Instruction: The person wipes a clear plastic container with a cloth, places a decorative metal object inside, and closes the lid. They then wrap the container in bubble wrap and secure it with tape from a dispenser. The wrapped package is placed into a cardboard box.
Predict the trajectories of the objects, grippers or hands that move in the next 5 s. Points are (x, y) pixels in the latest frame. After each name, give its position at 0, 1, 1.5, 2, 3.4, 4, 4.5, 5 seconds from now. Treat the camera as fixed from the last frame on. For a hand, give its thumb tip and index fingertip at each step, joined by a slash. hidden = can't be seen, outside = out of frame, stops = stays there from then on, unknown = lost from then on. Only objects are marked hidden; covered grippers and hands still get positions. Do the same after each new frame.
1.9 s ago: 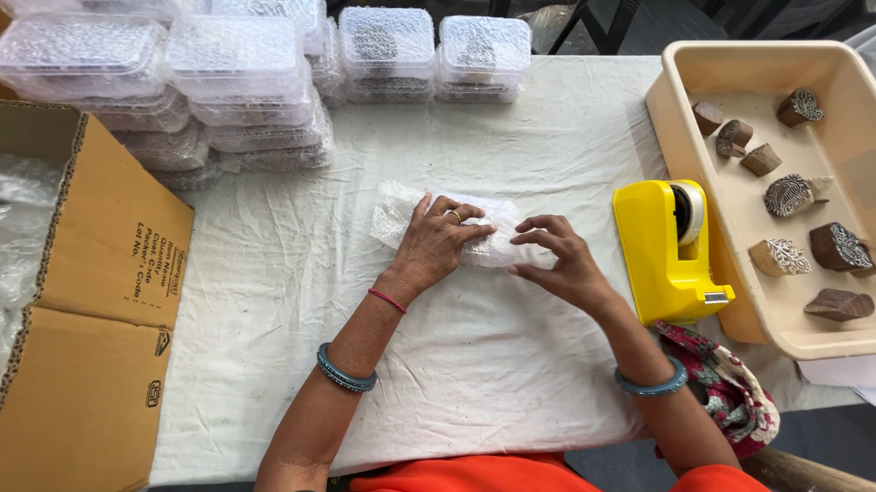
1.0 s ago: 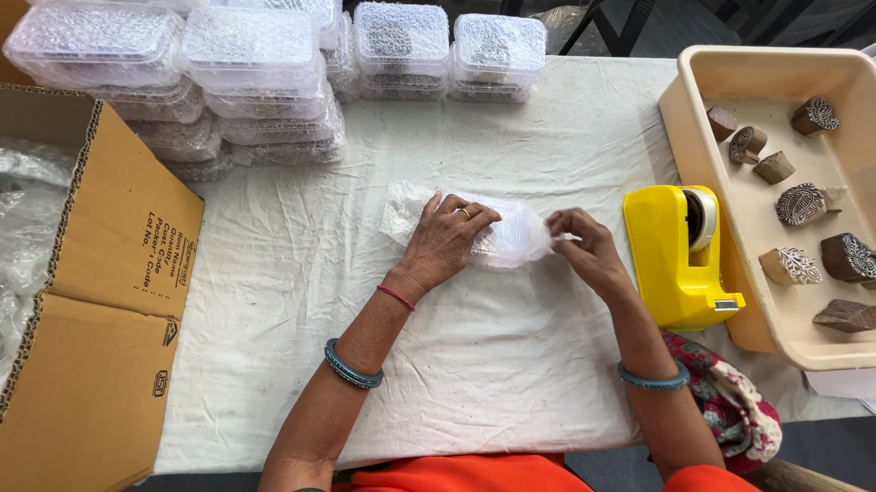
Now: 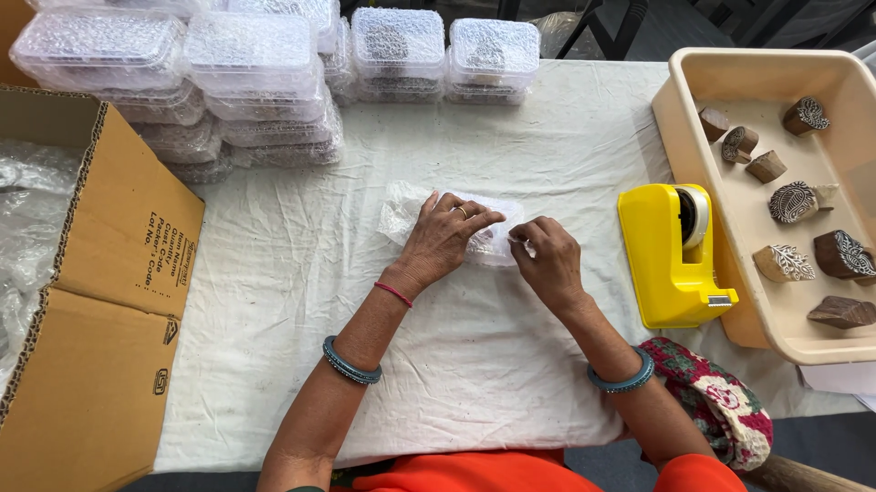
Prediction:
left hand: (471, 227)/(502, 215) (467, 226)/(485, 221) (471, 231)/(483, 239) (492, 238)/(490, 218) (494, 239)/(500, 228) (494, 238)/(500, 226) (491, 237)/(497, 226) (488, 237)/(489, 228)
right hand: (513, 239)/(515, 235) (499, 247)/(505, 243) (497, 243)/(527, 199) (500, 244)/(511, 208) (526, 266)/(550, 222) (521, 250)/(542, 216) (507, 229)/(513, 214) (515, 235)/(503, 219)

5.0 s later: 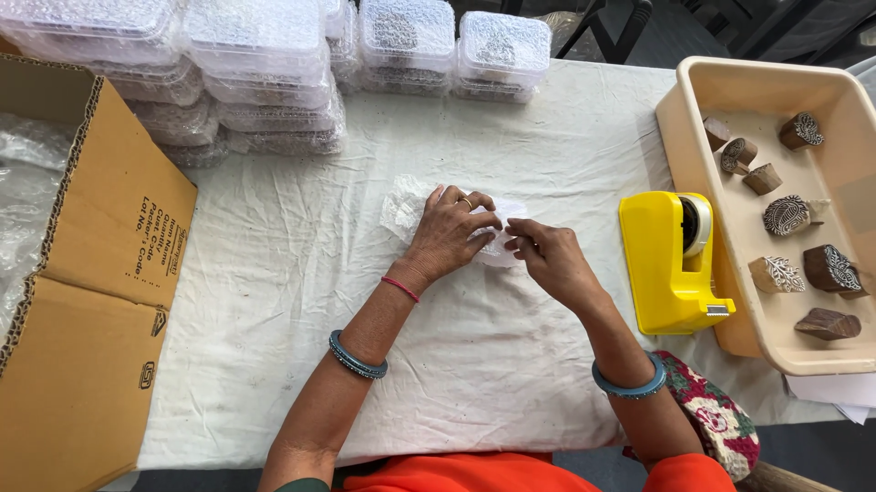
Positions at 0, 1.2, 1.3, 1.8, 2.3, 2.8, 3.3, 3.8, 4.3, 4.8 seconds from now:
left hand: (493, 239)/(494, 230) (504, 254)/(493, 236) (501, 242)/(489, 236) (504, 240)/(502, 205) (500, 237)/(503, 205) (501, 234)/(501, 218) stops
right hand: (521, 238)/(509, 222) (504, 235)/(507, 227) (506, 237)/(502, 227) (511, 225)/(508, 216) (508, 223)/(504, 215) (687, 247)/(694, 237) (712, 285)/(718, 284) (765, 341)/(752, 347) (701, 346)/(700, 359) (553, 259)/(557, 268)

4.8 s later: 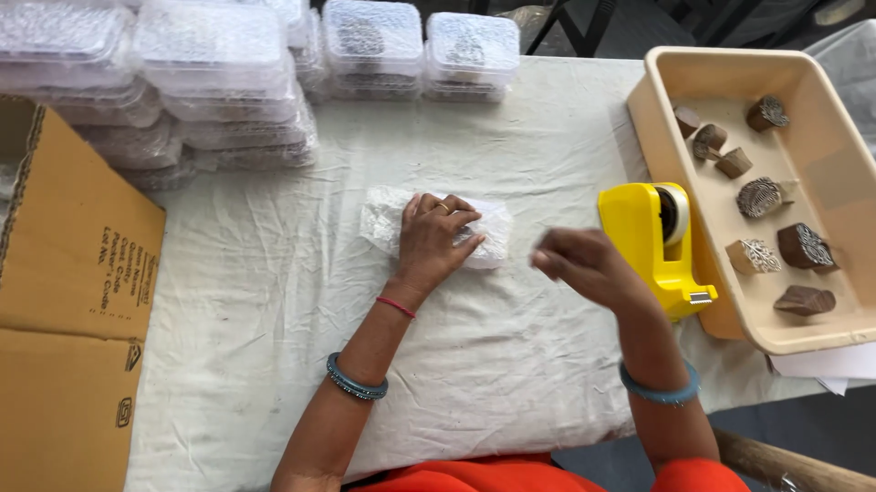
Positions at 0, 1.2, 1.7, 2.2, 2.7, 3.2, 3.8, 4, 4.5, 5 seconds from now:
left hand: (484, 238)/(478, 221) (486, 242)/(471, 173) (484, 241)/(474, 173) (484, 241)/(475, 175) (482, 238)/(482, 229) (483, 238)/(478, 237) stops
right hand: (535, 257)/(540, 265) (509, 215)/(486, 208) (514, 227)/(491, 230) (510, 230)/(488, 229) (512, 226)/(487, 226) (505, 226)/(486, 226) (496, 249)/(487, 218) (491, 238)/(481, 221) (485, 197)/(491, 196) (473, 189)/(484, 170)

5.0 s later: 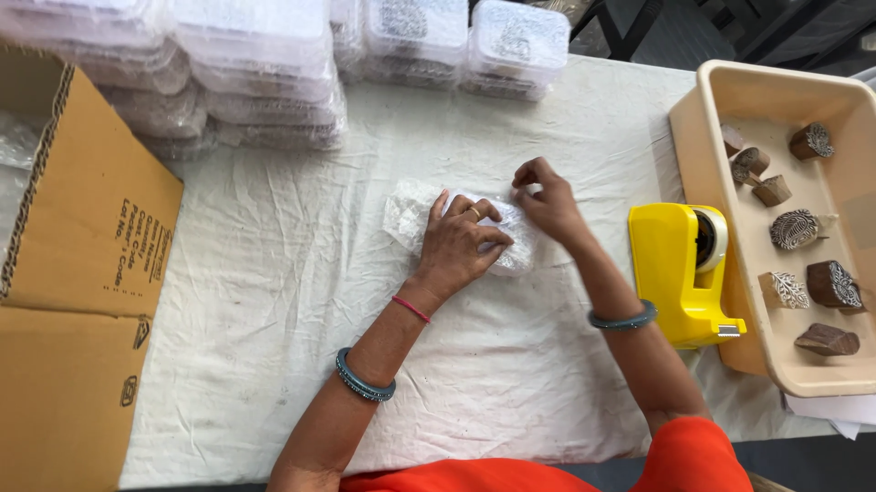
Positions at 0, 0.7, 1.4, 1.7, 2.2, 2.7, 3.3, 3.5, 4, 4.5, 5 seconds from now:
left hand: (508, 248)/(507, 248) (505, 250)/(503, 249) (457, 233)/(458, 212) (466, 279)/(461, 219) (465, 241)/(460, 233) (468, 236)/(462, 226) (471, 237)/(476, 218) (470, 232)/(475, 216) stops
right hand: (501, 195)/(514, 176) (513, 192)/(507, 198) (510, 253)/(515, 222) (511, 252)/(515, 220) (509, 255)/(514, 224) (509, 255)/(512, 222) (511, 249)/(520, 211) (521, 243)/(527, 211) (498, 277)/(494, 255) (791, 300)/(794, 292) (724, 309)/(727, 305)

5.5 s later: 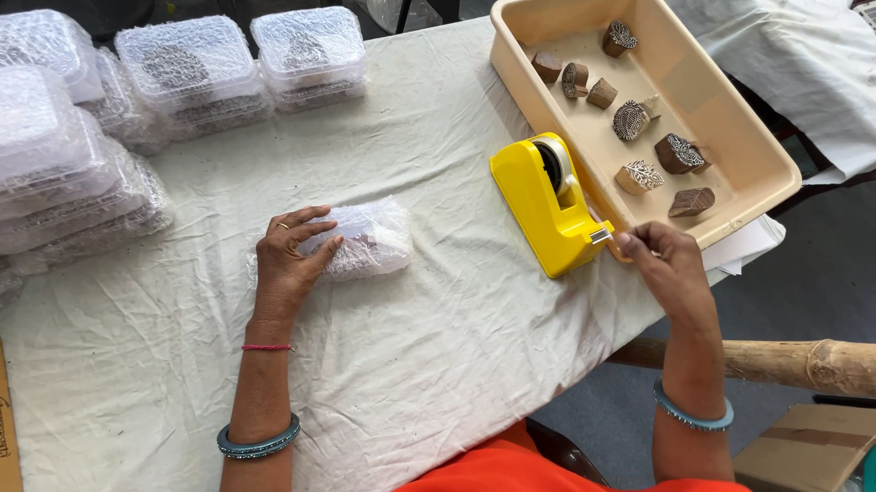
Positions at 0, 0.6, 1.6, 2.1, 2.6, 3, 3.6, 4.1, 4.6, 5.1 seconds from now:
strip of clear tape: (597, 215) (605, 259) hidden hidden hidden hidden hidden hidden hidden hidden
left hand: (342, 243)/(338, 226) (343, 244)/(338, 230) (344, 240)/(338, 225) (345, 240)/(338, 226) (345, 240)/(339, 227) (345, 241)/(340, 229) (345, 240)/(340, 228) (348, 240)/(341, 226) (347, 239)/(340, 227) (335, 230)/(312, 185)
right hand: (618, 237)/(621, 241) (600, 268)/(607, 269) (371, 250)/(386, 239) (373, 252)/(392, 227) (380, 255)/(376, 194) (419, 183)/(408, 155) (395, 240)/(389, 228) (383, 240)/(386, 232) (411, 208)/(412, 201) (354, 252)/(340, 222)

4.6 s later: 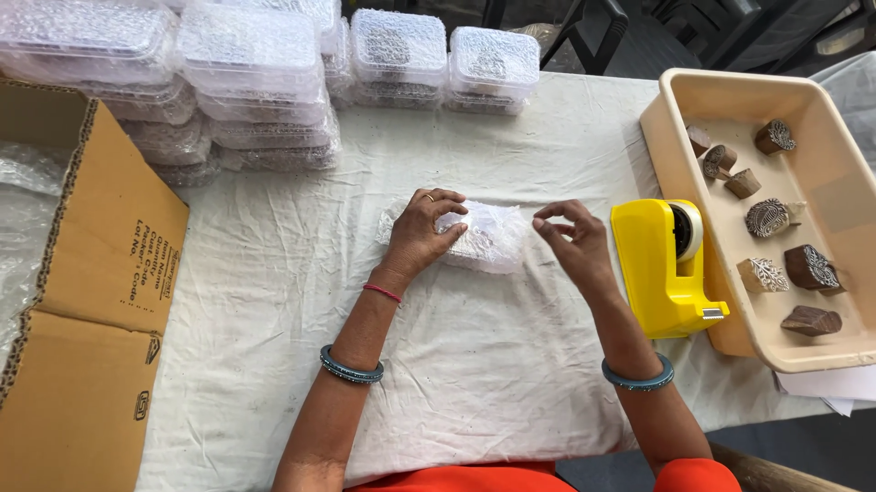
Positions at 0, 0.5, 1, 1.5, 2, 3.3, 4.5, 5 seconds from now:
bubble-wrapped clear plastic container: (465, 235) (456, 237) (455, 234) (456, 237) (446, 233) stops
left hand: (467, 230)/(464, 218) (461, 219)/(459, 174) (441, 229)/(442, 205) (447, 213)/(440, 204) (408, 226)/(376, 175) (414, 235)/(424, 233) (424, 251)/(405, 232) (414, 257)/(412, 238)
right hand: (535, 223)/(537, 217) (469, 243)/(466, 214) (467, 244)/(465, 217) (468, 247)/(455, 211) (473, 246)/(448, 229) stops

